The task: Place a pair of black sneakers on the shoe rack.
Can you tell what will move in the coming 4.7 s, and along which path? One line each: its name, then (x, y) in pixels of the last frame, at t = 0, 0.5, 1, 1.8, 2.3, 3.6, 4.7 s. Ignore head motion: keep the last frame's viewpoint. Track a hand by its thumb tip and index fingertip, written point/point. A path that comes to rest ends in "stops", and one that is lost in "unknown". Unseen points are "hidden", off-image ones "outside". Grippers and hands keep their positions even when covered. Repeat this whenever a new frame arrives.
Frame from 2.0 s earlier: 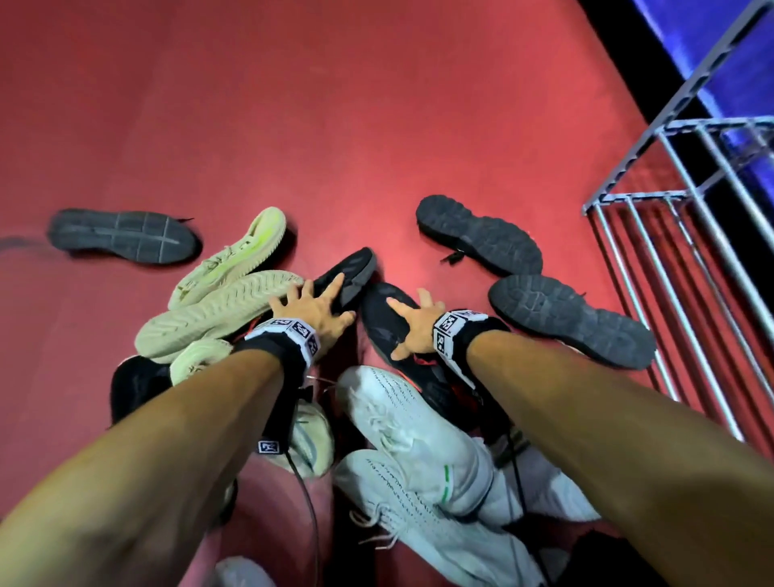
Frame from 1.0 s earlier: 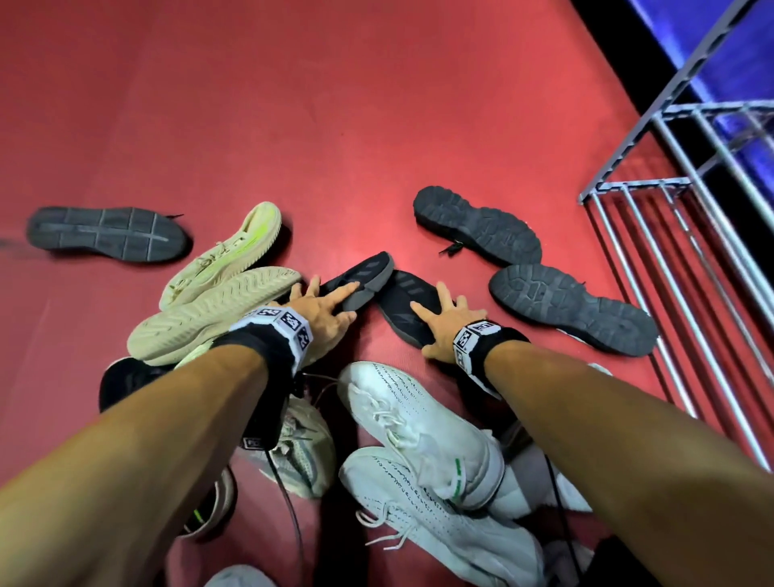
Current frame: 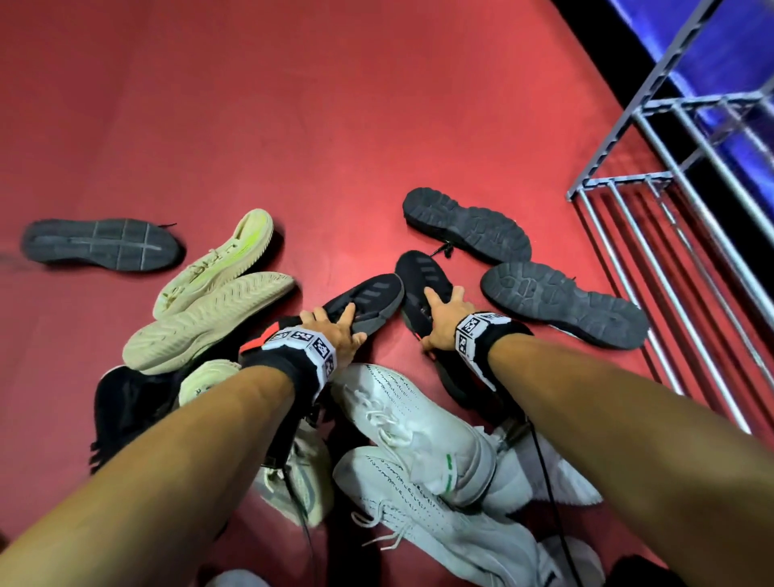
black sneaker with red heel tab: (329, 318) (339, 320) (306, 290) (434, 268) (422, 279) (404, 251) (290, 255)
black sneaker with red heel tab: (438, 324) (437, 324) (380, 328) (385, 316) (385, 316) (385, 316) (369, 317)
left hand: (363, 332)/(350, 304) (364, 345)/(327, 309) (330, 316)/(291, 277) (445, 304)/(408, 250) (414, 313)/(376, 273) (371, 289)/(360, 223) (292, 295)/(250, 243)
right hand: (421, 349)/(428, 290) (428, 362)/(421, 295) (355, 341)/(357, 284) (454, 240)/(473, 207) (405, 279)/(459, 227) (426, 292)/(415, 224) (359, 317)/(380, 274)

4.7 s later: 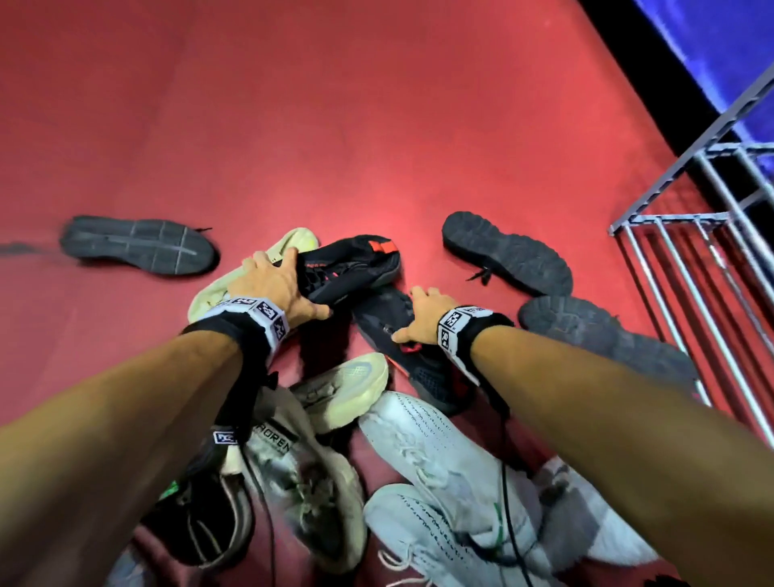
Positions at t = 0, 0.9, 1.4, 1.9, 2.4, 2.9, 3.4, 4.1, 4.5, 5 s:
black sneaker with red heel tab: (329, 274) (344, 284) (347, 291) (370, 294) (371, 301) (382, 300) (386, 303) (392, 303) (408, 236) outside
black sneaker with red heel tab: (409, 345) (440, 321) (449, 323) (457, 325) (457, 325) (488, 313) (471, 311) (468, 308) (502, 249) outside
left hand: (329, 316)/(291, 258) (348, 318)/(318, 266) (354, 329)/(346, 273) (383, 332)/(374, 284) (380, 334)/(380, 283) (407, 346)/(399, 293) (407, 351)/(403, 292) (419, 347)/(409, 294) (434, 290)/(433, 231) (575, 99)/outside
right hand: (394, 341)/(416, 298) (448, 360)/(419, 292) (465, 350)/(404, 321) (409, 337)/(452, 288) (420, 335)/(444, 282) (467, 372)/(460, 299) (445, 356)/(443, 293) (445, 354)/(442, 296) (467, 315)/(471, 256) (633, 147)/(685, 44)

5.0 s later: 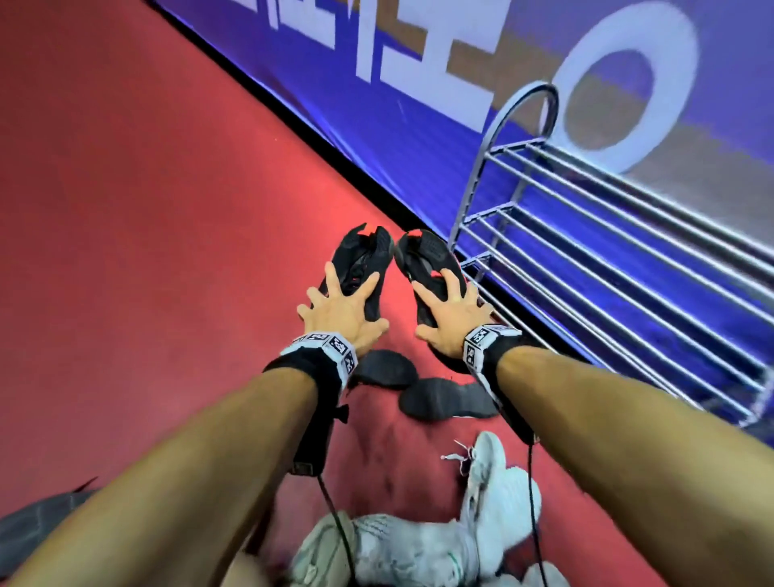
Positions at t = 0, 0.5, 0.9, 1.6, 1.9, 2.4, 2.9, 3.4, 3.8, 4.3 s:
black sneaker with red heel tab: (356, 278) (425, 201) (559, 171) (697, 225) (704, 222) (705, 224) (704, 224) (705, 222) (708, 224) (725, 222)
black sneaker with red heel tab: (435, 288) (516, 218) (658, 201) outside outside outside outside outside outside outside
left hand: (384, 321)/(375, 272) (452, 250)/(449, 203) (585, 226)/(586, 178) (708, 274)/(715, 234) (717, 267)/(728, 230) (706, 283)/(707, 227) (701, 273)/(718, 238) (713, 261)/(715, 239) (713, 254)/(715, 239) (746, 274)/(727, 236)
right hand: (417, 330)/(415, 280) (494, 261)/(494, 212) (631, 242)/(633, 196) (745, 271)/(764, 258) (739, 274)/(762, 252) (740, 274)/(763, 250) (715, 291)/(764, 249) (717, 328)/(747, 254) (729, 300)/(739, 267) (741, 311)/(746, 271)

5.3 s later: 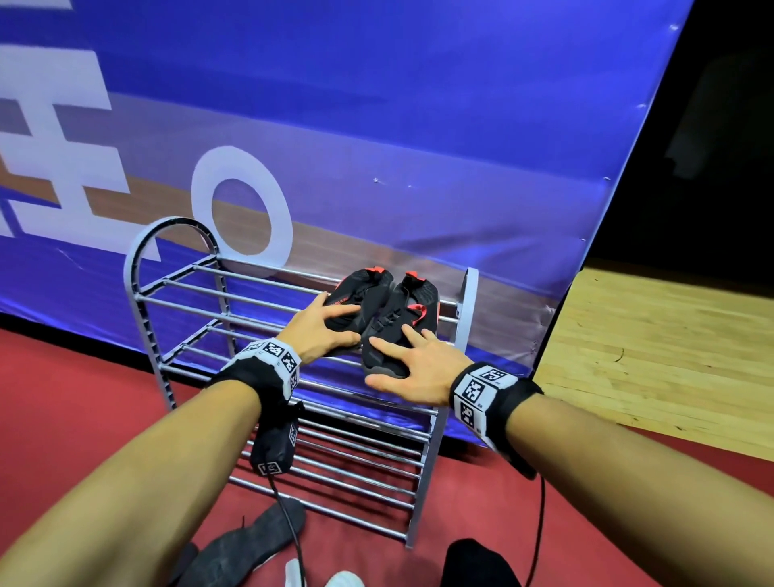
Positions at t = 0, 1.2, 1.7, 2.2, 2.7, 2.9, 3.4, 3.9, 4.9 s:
black sneaker with white mesh pattern: (183, 563) (183, 563) (183, 563) (183, 563) (183, 563) (183, 563) (183, 563) (183, 563) outside
black sneaker with white mesh pattern: (243, 546) (243, 546) (243, 546) (243, 546) (243, 546) (243, 546) (243, 546) (242, 552) (238, 563)
left hand: (359, 338)/(360, 310) (360, 330)/(357, 315) (342, 330)/(348, 319) (302, 326)/(298, 297) (99, 429)/(85, 384) (48, 501)/(35, 450) outside/(97, 552) outside/(127, 564) outside
right hand: (367, 378)/(371, 337) (363, 368)/(368, 331) (362, 372)/(378, 329) (346, 352)/(356, 309) (184, 393)/(190, 332) (137, 459)/(147, 385) (193, 572)/(197, 498) outside/(209, 540) outside/(203, 546)

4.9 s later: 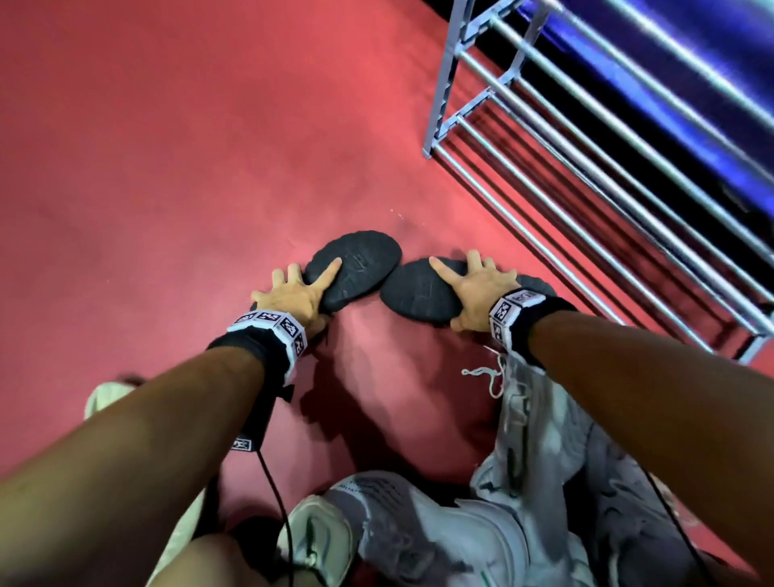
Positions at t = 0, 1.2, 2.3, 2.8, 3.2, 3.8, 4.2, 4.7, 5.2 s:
black sneaker with white mesh pattern: (335, 278) (281, 296) (210, 321) (213, 315) (324, 305) (289, 350) (289, 350) (334, 335) (342, 330)
black sneaker with white mesh pattern: (463, 293) (358, 281) (405, 265) (408, 263) (424, 259) (364, 292) (294, 341) (301, 331) (290, 330)
left hand: (324, 314)/(337, 255) (314, 329)/(293, 272) (287, 359)/(231, 297) (278, 369)/(253, 304) (381, 360)/(355, 296) (306, 343)/(282, 294) (258, 343)/(234, 300) (352, 355)/(312, 305) (310, 364)/(307, 308)
right hand: (448, 326)/(434, 256) (352, 310)/(356, 260) (377, 339)/(395, 265) (392, 324)/(396, 264) (419, 309)/(417, 256) (356, 324)/(349, 261) (285, 345)/(306, 286) (358, 355)/(373, 293) (370, 355)/(366, 287)

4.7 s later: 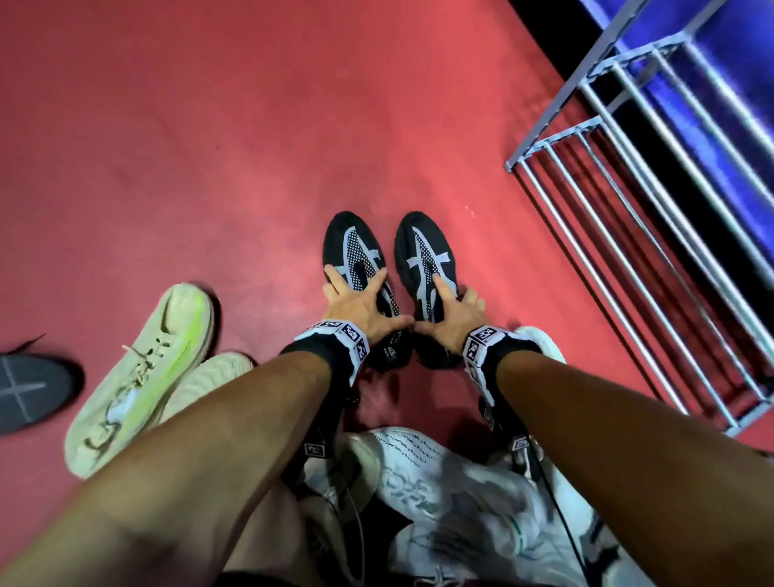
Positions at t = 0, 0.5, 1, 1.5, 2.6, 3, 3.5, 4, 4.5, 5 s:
black sneaker with white mesh pattern: (428, 286) (436, 283) (422, 286) (422, 285) (432, 275) (403, 281) (411, 255) (421, 231) (402, 234) (349, 255)
black sneaker with white mesh pattern: (365, 288) (355, 285) (360, 292) (363, 292) (360, 320) (353, 334) (383, 314) (400, 297) (398, 295) (404, 306)
left hand: (412, 319)/(382, 267) (369, 318)/(375, 269) (389, 333)/(372, 278) (347, 328)/(386, 277) (365, 355)/(373, 291) (354, 295)/(365, 246) (369, 285)/(369, 235) (392, 267)/(397, 227) (353, 264)/(355, 236) (312, 297)/(304, 251)
right hand: (412, 323)/(436, 273) (421, 326)/(433, 265) (407, 321)/(413, 269) (412, 315)/(417, 267) (400, 318)/(430, 265) (359, 386)/(392, 294) (422, 349)/(404, 267) (422, 309)/(430, 254) (396, 307)/(402, 267) (353, 314)/(363, 287)

